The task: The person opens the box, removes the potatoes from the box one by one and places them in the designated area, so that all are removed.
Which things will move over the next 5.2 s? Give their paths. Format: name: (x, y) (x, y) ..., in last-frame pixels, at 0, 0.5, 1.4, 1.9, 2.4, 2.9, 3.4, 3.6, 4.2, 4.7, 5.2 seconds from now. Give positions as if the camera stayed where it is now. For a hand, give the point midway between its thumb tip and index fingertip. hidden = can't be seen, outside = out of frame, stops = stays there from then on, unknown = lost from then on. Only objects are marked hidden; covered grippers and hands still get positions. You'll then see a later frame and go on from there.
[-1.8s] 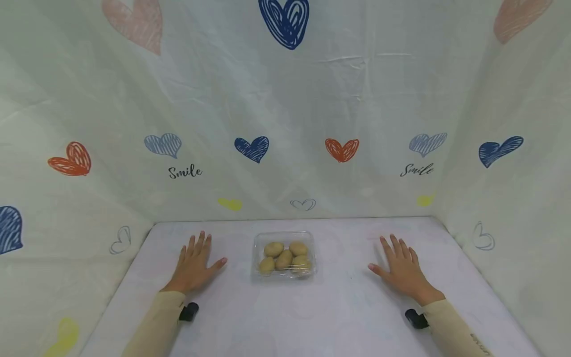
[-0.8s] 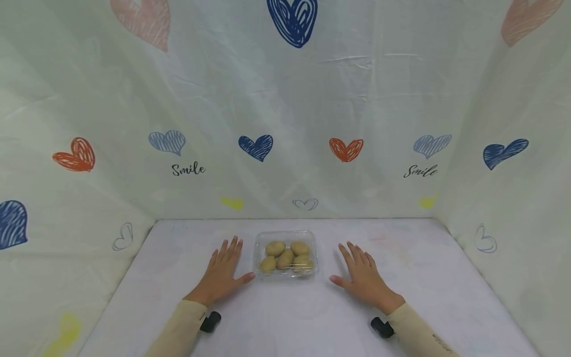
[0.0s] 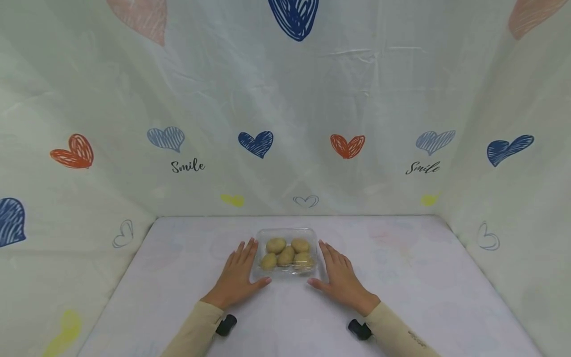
right hand: (312, 263) (307, 260) (301, 258) stops

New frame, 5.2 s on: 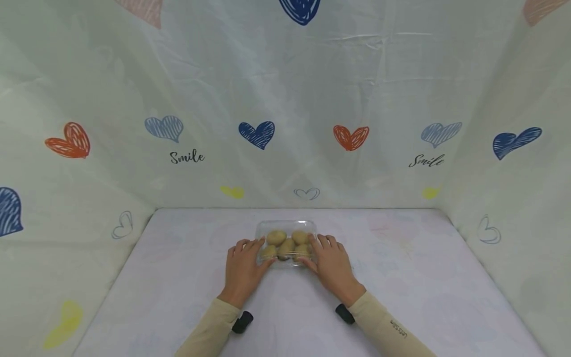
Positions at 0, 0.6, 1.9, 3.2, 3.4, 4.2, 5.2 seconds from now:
left hand: (265, 251) (262, 251) (252, 248) stops
right hand: (302, 249) (302, 249) (313, 225) (312, 219) (310, 222) (298, 250) (297, 260)

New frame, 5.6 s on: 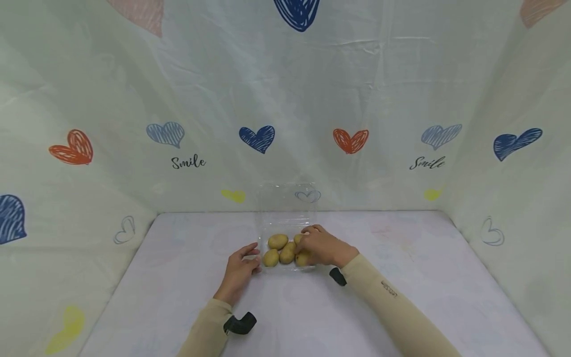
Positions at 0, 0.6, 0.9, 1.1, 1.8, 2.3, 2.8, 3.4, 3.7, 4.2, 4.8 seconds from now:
yellow potato: (303, 258) (303, 258) (303, 258) (303, 256) (304, 251) (310, 243) (324, 237) (339, 233) (341, 235) (343, 238) (344, 240)
right hand: (298, 263) (297, 262) (297, 262) (296, 261) (298, 256) (306, 248) (321, 242) (335, 239) (338, 239) (339, 241) (340, 243)

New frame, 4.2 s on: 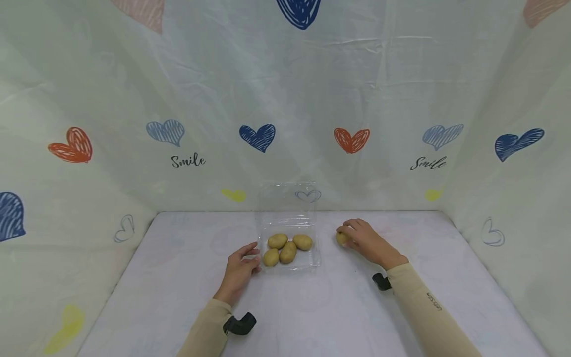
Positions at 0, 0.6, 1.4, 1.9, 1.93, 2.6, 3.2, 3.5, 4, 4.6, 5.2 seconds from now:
right hand: (340, 241) (340, 243) (340, 239) (339, 240) (339, 240) (334, 237) (311, 239) (302, 242) (298, 245) stops

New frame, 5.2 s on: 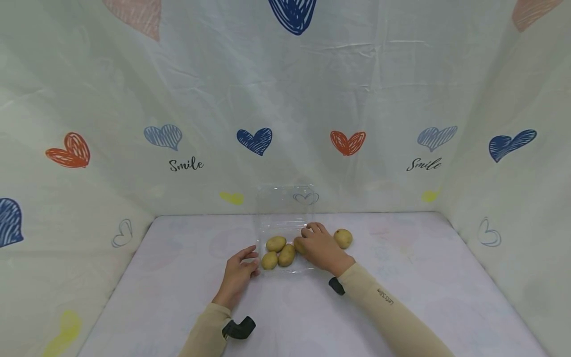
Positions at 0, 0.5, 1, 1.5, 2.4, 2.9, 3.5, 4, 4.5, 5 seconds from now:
yellow potato: (301, 245) (301, 248) (302, 250) (302, 251) (309, 245) (324, 242) (343, 240) (360, 240) stops
right hand: (298, 251) (301, 251) (301, 252) (300, 253) (305, 249) (321, 246) (343, 245) (359, 243) stops

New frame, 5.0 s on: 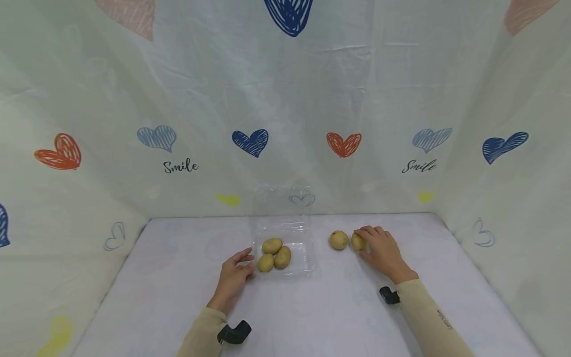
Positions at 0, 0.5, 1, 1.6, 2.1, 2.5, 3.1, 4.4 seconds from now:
right hand: (358, 244) (355, 243) (356, 243) (355, 241) (342, 243) (324, 246) (298, 254) (277, 259)

